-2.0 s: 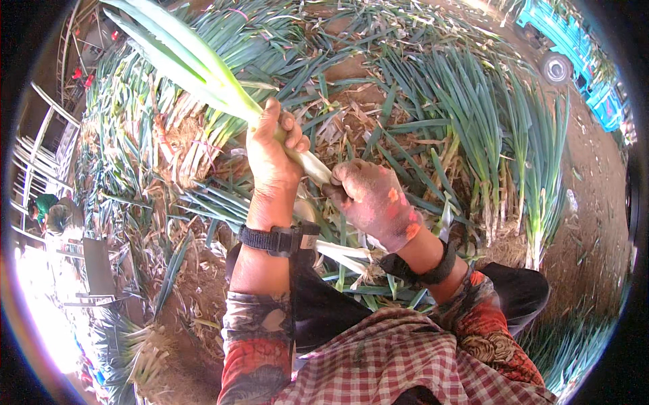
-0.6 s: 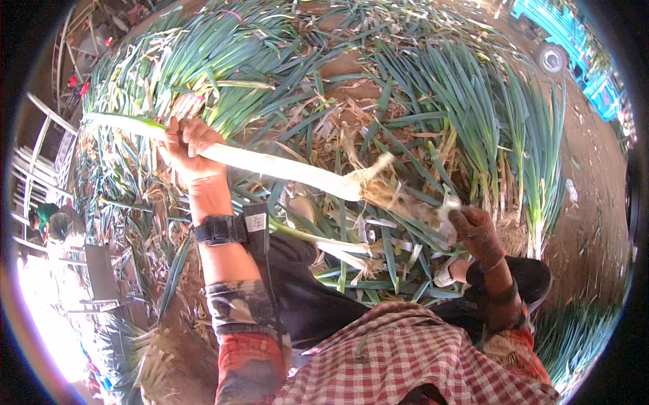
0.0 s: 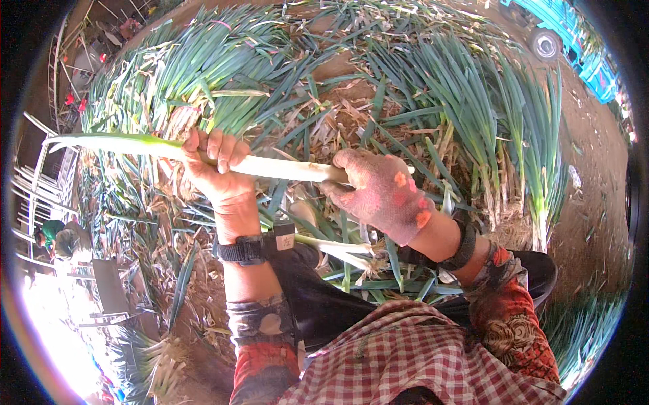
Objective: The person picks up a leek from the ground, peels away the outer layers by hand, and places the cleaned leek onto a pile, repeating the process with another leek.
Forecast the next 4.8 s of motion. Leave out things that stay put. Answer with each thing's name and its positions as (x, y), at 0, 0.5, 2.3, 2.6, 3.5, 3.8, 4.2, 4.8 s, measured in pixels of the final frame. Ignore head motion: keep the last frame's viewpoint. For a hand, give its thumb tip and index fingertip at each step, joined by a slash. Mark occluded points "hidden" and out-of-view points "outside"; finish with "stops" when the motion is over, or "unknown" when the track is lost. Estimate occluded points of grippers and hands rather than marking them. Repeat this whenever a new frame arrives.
leek with long white stalk: (231, 162) (227, 165) (221, 177) (224, 183) (234, 157) (283, 237) (288, 237) (292, 233)
left hand: (189, 135)/(199, 151) (176, 144)/(186, 158) (169, 159)/(178, 174) (170, 157)/(181, 171) (229, 137)/(234, 144) (170, 209)/(171, 211) (213, 255)/(217, 258) (253, 190)/(266, 183)
right hand: (336, 187)/(345, 172) (364, 140)/(358, 147) (393, 157)/(392, 152) (361, 199)/(353, 198) (330, 230)/(338, 221) (348, 264)/(353, 254) (362, 262)/(351, 244) (420, 198)/(422, 199)

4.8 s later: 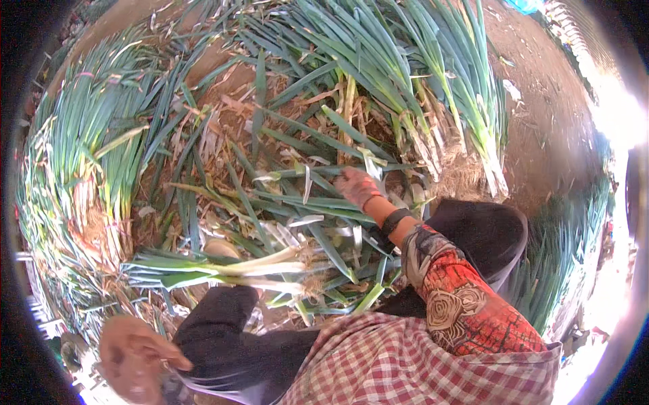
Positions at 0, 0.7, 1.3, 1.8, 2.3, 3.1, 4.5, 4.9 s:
leek with long green leaves: (348, 96) (350, 88) (250, 96) (79, 243) (48, 267) (45, 273) (78, 203) (104, 138)
left hand: (121, 343)/(129, 318) (206, 241)/(221, 238) (186, 232)/(198, 232) (96, 223)/(120, 205) (218, 216)/(221, 210) (219, 225)/(209, 210) (220, 234)/(214, 228) (318, 315)/(309, 309)
right hand: (339, 179)/(343, 177) (343, 125)/(364, 111) (268, 173)/(269, 182) (258, 295)/(252, 275) (225, 278)/(219, 278) (260, 296)/(262, 302) (281, 233)/(301, 226) (283, 215)/(305, 211)

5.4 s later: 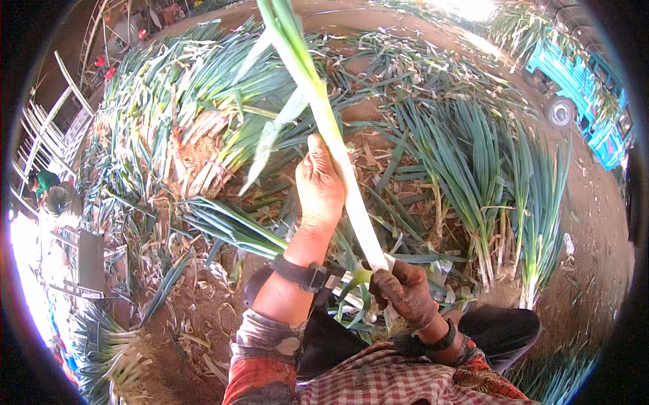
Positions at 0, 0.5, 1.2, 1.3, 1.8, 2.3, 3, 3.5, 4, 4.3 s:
leek with long green leaves: (330, 132) (328, 124) (415, 115) (406, 118) (338, 138) (399, 127) (344, 137) (377, 120) (350, 143) (322, 147)
left hand: (312, 138)/(343, 155) (312, 137)/(338, 138) (368, 249)/(366, 248) (355, 194)/(348, 192) (332, 142)/(333, 154) (346, 240)/(347, 241) (360, 173)/(354, 196) (349, 195)/(328, 195) (360, 155)/(364, 157) (319, 136)/(332, 139)
right hand: (378, 274)/(385, 287) (388, 273)/(375, 274) (446, 226)/(422, 233) (439, 233)/(420, 238) (381, 259)/(386, 266) (434, 228)/(423, 238) (400, 228)/(399, 228) (416, 217)/(414, 225) (434, 199)/(423, 193) (379, 240)/(362, 245)

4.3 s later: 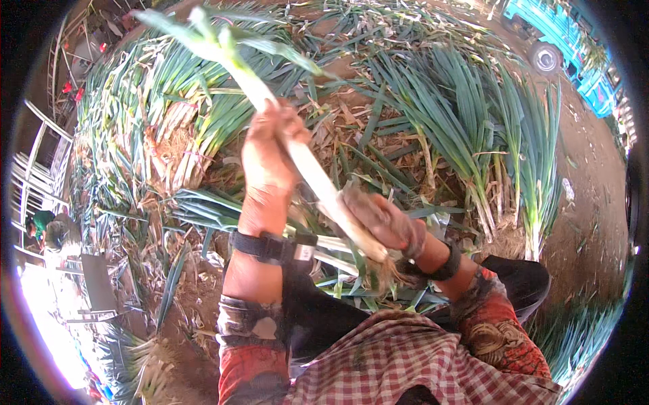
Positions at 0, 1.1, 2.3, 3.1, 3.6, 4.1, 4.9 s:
leek with long green leaves: (272, 111) (218, 116) (251, 115) (252, 95) (255, 135) (220, 197) (284, 231)
left hand: (266, 102)/(283, 101) (233, 111)/(227, 107) (284, 125)/(276, 108) (307, 120)/(288, 110) (198, 100)/(217, 97) (131, 177)/(121, 164) (198, 221)/(196, 216)
right hand: (353, 202)/(338, 210) (363, 246)/(357, 239) (325, 175)/(331, 179) (426, 164)/(427, 150) (379, 239)/(375, 240) (304, 242)/(298, 219) (416, 188)/(418, 189)

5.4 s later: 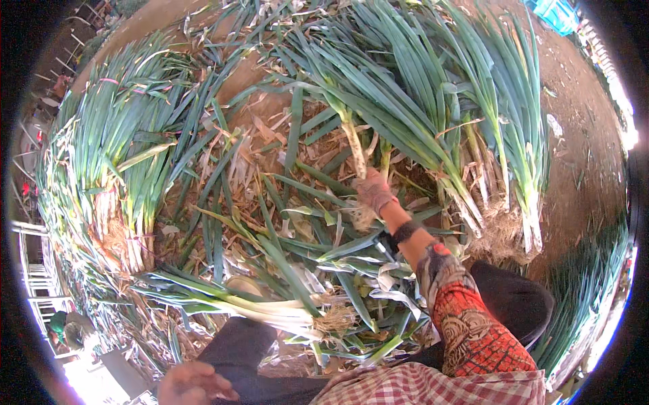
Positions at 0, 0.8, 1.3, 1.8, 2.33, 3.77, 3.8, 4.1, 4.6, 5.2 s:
thick leek with dirty stalk: (347, 122) (161, 323) (202, 323) (179, 287) (163, 276) (125, 287) (126, 282) (147, 311) (188, 292) (169, 302)
left hand: (198, 386)/(208, 369) (110, 295)/(116, 271) (142, 290)/(156, 270) (108, 282)/(118, 266) (136, 288)/(148, 269) (152, 275)/(142, 254) (151, 266)/(146, 243) (172, 294)/(168, 266) (299, 338)/(293, 319) (183, 322)/(145, 259)
right hand: (353, 183)/(354, 179) (272, 372)/(263, 350) (193, 350)/(188, 331) (314, 358)/(312, 332) (289, 352)/(294, 329) (262, 369)/(269, 352) (265, 375)/(270, 359) (281, 392)/(287, 370) (313, 368)/(312, 345) outside/(301, 393)

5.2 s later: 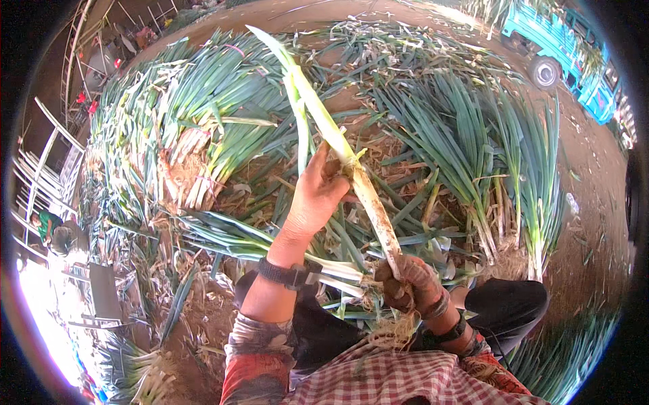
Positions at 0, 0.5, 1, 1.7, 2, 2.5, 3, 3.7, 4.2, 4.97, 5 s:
thick leek with dirty stalk: (348, 160) (391, 129) (351, 158) (356, 151) (401, 138) (328, 165) (357, 159) (332, 156) (350, 135) (364, 149) (365, 148)
left hand: (347, 176)/(334, 138) (376, 240)/(384, 229) (325, 156)/(335, 140) (356, 169)/(354, 168) (388, 239)/(384, 235) (342, 168)/(338, 173) (433, 300)/(430, 289) (330, 161)/(353, 177) (395, 241)/(396, 238) (376, 200)/(373, 199) (378, 204)/(376, 201)
right hand: (413, 266)/(384, 276) (433, 221)/(412, 236) (408, 263)/(397, 276) (403, 254)/(393, 258) (418, 223)/(415, 219) (389, 260)/(400, 243) (393, 239)/(395, 229) (378, 256)/(364, 262) (412, 249)/(386, 258) (397, 231)/(387, 243) (400, 228)/(389, 241)

